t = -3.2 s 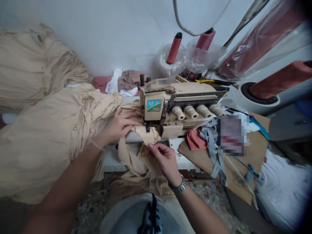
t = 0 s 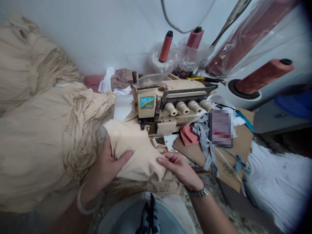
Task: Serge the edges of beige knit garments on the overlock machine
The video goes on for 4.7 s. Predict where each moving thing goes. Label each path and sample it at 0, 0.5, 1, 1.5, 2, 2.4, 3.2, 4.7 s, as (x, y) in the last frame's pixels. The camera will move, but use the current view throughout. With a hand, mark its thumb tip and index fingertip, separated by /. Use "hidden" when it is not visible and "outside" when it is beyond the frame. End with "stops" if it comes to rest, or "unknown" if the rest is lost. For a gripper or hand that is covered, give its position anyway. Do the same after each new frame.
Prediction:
beige knit garment: (136, 151) (131, 140) (127, 126) (127, 145) (132, 151) (144, 151) (136, 147) (131, 140)
left hand: (132, 150)/(115, 127) (129, 114)/(129, 103) (132, 140)/(143, 138) (123, 135)/(127, 125) (126, 139)/(135, 130) (138, 134)/(139, 125) (135, 158)/(142, 156) (130, 128)/(124, 124)
right hand: (158, 159)/(159, 166) (142, 148)/(144, 156) (145, 149)/(143, 138) (131, 174)/(129, 173) (133, 158)/(134, 164) (153, 152)/(152, 158) (149, 150)/(147, 151) (144, 154)/(153, 160)

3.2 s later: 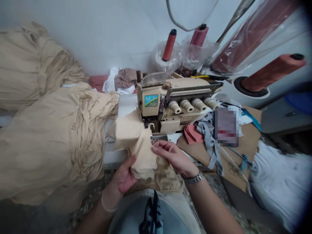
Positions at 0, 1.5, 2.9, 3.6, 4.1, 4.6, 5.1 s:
beige knit garment: (140, 144) (135, 138) (140, 155) (137, 142) (141, 150) (140, 145) (133, 138)
left hand: (139, 155)/(145, 153) (134, 126)/(128, 122) (132, 138)/(140, 127) (131, 118)/(130, 111) (137, 153)/(138, 145) (147, 158)/(145, 154) (129, 122)/(129, 114)
right hand: (152, 147)/(151, 149) (148, 151)/(156, 157) (144, 150)/(144, 153) (147, 146)/(147, 151) (153, 147)/(154, 150) (159, 145)/(160, 150) (145, 147)/(145, 150)

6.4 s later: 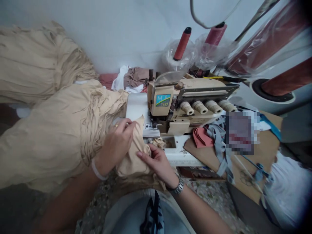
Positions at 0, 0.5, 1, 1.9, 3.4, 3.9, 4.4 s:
beige knit garment: (134, 155) (144, 151) (155, 156) (156, 147) (169, 225) (156, 194) (118, 203)
left hand: (131, 132)/(136, 125) (140, 131)/(147, 122) (147, 133)/(151, 122) (150, 156)/(146, 149) (90, 195)/(103, 187) (93, 201)/(97, 196) (155, 155)/(157, 148)
right hand: (139, 152)/(140, 154) (148, 156)/(148, 152) (162, 162)/(166, 167) (161, 163)/(161, 146) unknown

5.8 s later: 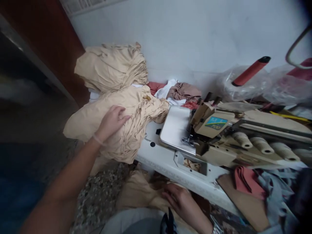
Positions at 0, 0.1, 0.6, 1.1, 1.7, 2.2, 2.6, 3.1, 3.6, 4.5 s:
beige knit garment: (107, 119) (108, 118) (111, 118) (126, 131) (175, 175) (175, 179) (180, 165) (176, 159) (183, 163) (182, 161)
left hand: (129, 116)/(126, 111) (129, 115)/(127, 113) (128, 110)/(128, 110) (147, 120)/(155, 117) (168, 139)/(157, 141) (173, 146)/(164, 149) (182, 131)/(175, 131) (183, 115)/(182, 114) (182, 139)/(188, 132) (178, 130)/(181, 123)
right hand: (164, 192)/(160, 193) (161, 188)/(156, 188) (147, 175)/(144, 174) (127, 139)/(132, 140) unknown

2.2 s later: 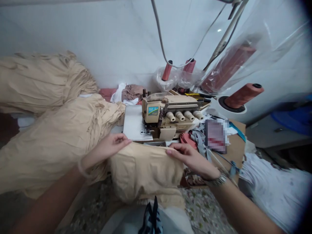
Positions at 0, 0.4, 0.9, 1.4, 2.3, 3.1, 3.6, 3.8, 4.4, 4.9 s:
beige knit garment: (146, 169) (148, 155) (144, 152) (150, 152) (149, 151) (148, 159) (149, 162) (144, 159) (148, 153) (153, 152)
left hand: (132, 143)/(127, 149) (138, 127)/(133, 129) (136, 113)/(134, 113) (140, 134)/(143, 126) (134, 128)/(135, 120) (134, 159)/(133, 157) (129, 148)/(127, 150) (124, 136)/(121, 138) (135, 133)/(141, 130) (140, 143)/(142, 134)
right hand: (167, 155)/(172, 161) (168, 133)/(172, 142) (155, 142)/(164, 145) (161, 145)/(160, 145) (169, 154)/(171, 146) (171, 172)/(167, 169) (181, 166)/(174, 166) (175, 160)/(168, 159) (159, 143)/(158, 143) (159, 140)/(158, 136)

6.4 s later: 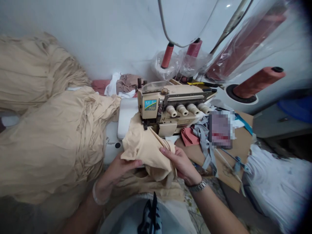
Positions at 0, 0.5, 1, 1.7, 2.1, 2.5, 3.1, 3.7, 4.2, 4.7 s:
beige knit garment: (147, 150) (146, 150) (146, 168) (133, 147) (141, 147) (151, 148) (152, 144) (153, 144) (145, 145) (145, 147)
left hand: (144, 161)/(143, 149) (140, 164)/(144, 159) (127, 163)/(127, 169) (124, 127)/(131, 117) (130, 132)/(135, 128) (130, 141)/(139, 134) (128, 135)/(138, 129) (131, 135)/(141, 129) (142, 162)/(141, 163) (150, 169)/(147, 157)
right hand: (161, 149)/(156, 145) (158, 153)/(152, 150) (173, 185)/(167, 183) (151, 153)/(152, 150) (149, 144)/(150, 148) (157, 132)/(154, 134) (161, 145)/(158, 139) (160, 141)/(158, 142) (155, 153)/(149, 147) (161, 150)/(158, 138)

